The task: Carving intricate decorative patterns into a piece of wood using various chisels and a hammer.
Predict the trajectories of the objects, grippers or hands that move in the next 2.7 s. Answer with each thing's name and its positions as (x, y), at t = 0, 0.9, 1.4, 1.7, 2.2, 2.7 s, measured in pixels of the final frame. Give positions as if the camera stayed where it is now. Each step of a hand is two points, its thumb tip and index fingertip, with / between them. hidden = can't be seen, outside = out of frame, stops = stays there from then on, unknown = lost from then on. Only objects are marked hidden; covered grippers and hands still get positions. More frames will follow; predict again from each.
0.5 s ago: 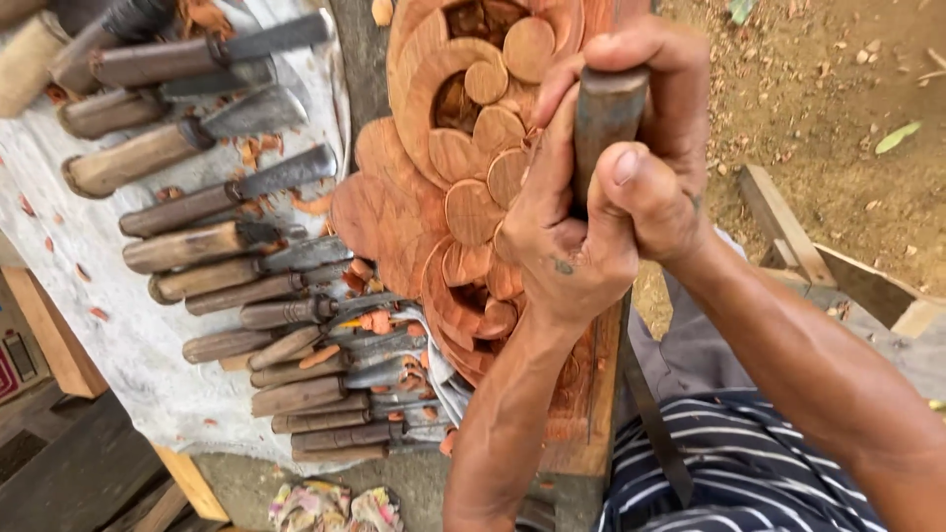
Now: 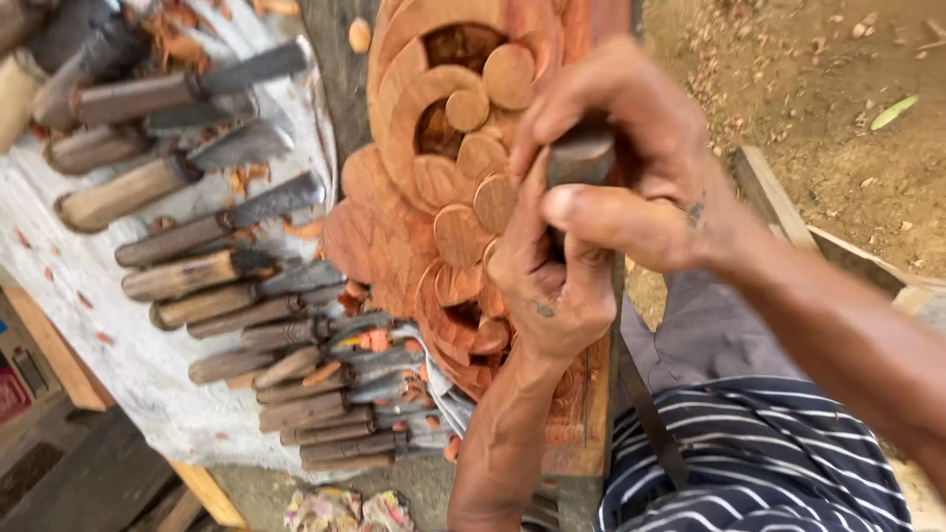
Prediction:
dark-handled carving chisel: (579, 166) (572, 219) (575, 218) (575, 168) (572, 158) (563, 142)
left hand: (595, 210)/(563, 158) (605, 232)/(577, 199) (592, 246)/(582, 197) (586, 204)/(543, 120) (582, 188)/(533, 129) (568, 187)/(524, 132)
right hand: (555, 196)/(554, 119) (422, 231)/(517, 221) (517, 190)/(494, 162) (613, 207)/(565, 51) (583, 196)/(575, 92) (588, 206)/(569, 111)

